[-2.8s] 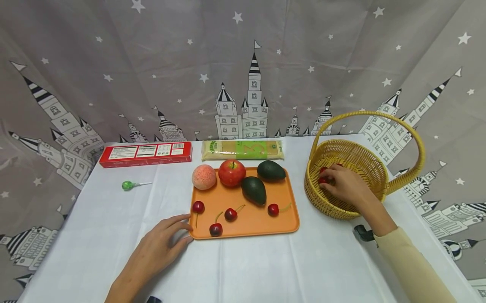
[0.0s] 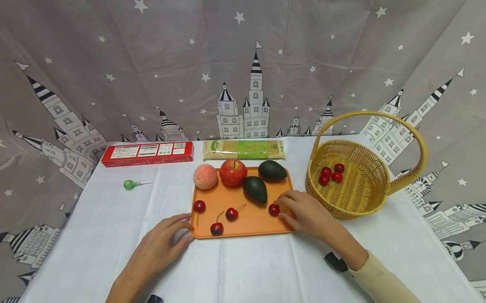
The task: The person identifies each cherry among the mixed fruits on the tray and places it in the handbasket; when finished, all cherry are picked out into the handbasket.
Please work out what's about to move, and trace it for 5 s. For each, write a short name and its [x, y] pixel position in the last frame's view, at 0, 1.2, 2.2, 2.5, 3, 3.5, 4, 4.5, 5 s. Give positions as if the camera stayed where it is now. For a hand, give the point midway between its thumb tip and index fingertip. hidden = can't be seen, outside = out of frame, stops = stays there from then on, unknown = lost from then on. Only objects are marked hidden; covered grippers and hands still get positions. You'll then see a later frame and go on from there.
red cherry with stem: [274, 210] [281, 207] [315, 190] [325, 184] [334, 183] [334, 185] [334, 185] stops
right hand: [269, 211] [271, 211] [303, 194] [315, 188] [323, 185] [324, 187] [322, 187] [322, 187] [319, 180]

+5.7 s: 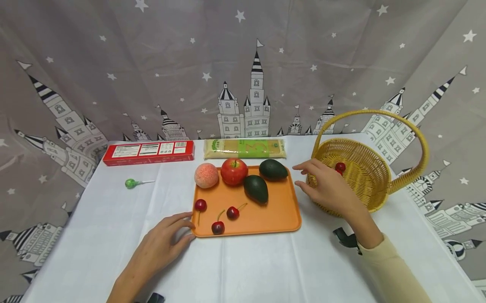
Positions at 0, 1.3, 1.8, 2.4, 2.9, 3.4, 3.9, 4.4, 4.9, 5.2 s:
red and dark cherry with stem: [233, 213] [233, 213] [233, 214] [235, 212] [245, 211] [249, 216] [252, 215] [275, 199] [301, 183] [312, 179]
right hand: [286, 178] [229, 208] [223, 217] [225, 215] [238, 208] [239, 219] [243, 218] [265, 204] [290, 187] [302, 183]

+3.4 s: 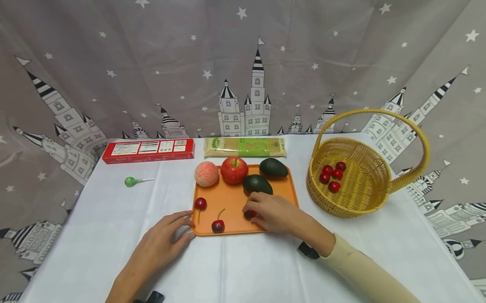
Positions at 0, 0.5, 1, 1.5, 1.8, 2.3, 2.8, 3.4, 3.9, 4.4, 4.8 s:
red and dark cherry with stem: [249, 215] [252, 214] [276, 198] [302, 182] [313, 178] [326, 175] [329, 178] [326, 184] stops
right hand: [239, 218] [243, 217] [266, 203] [291, 186] [302, 182] [317, 178] [317, 182] [314, 186] [313, 186] [314, 180] [307, 179]

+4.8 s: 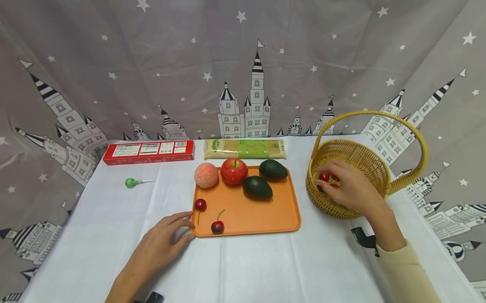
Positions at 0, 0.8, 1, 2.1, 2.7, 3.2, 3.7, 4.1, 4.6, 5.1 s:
deep red cherry with stem: [200, 205] [200, 205] [200, 205] [200, 205] [200, 205] [200, 207] [204, 210] [208, 210] [225, 205] [255, 192]
right hand: [306, 180] [260, 187] [246, 193] [207, 206] [197, 207] [192, 211] [195, 214] [199, 214] [216, 209] [246, 197]

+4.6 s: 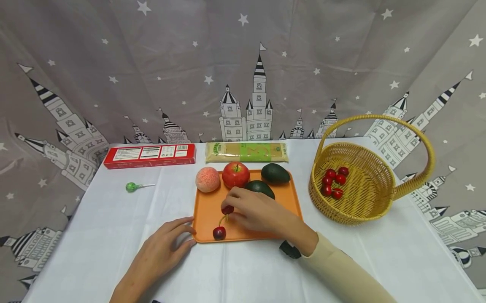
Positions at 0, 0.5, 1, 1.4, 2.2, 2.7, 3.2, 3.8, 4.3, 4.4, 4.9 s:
deep red cherry with stem: [227, 210] [258, 196] [290, 187] [316, 180] [334, 178] stops
right hand: [218, 214] [249, 202] [279, 192] [306, 184] [324, 181] [325, 182] [328, 183] [328, 182] [318, 176] [314, 176] [277, 191]

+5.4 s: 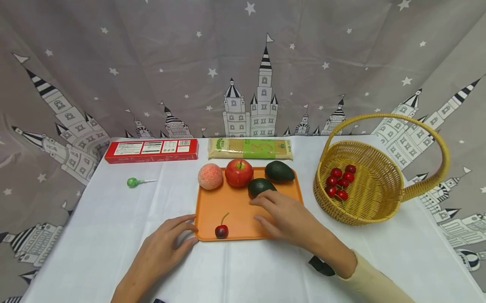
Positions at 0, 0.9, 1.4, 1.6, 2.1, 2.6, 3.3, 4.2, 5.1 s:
red and black cherry with stem: [222, 231] [221, 233] [221, 232] [223, 232] [231, 227] [254, 213] [303, 192] [340, 182] [350, 185]
right hand: [244, 211] [210, 235] [211, 236] [213, 236] [221, 230] [244, 218] [292, 196] [329, 185] [339, 187]

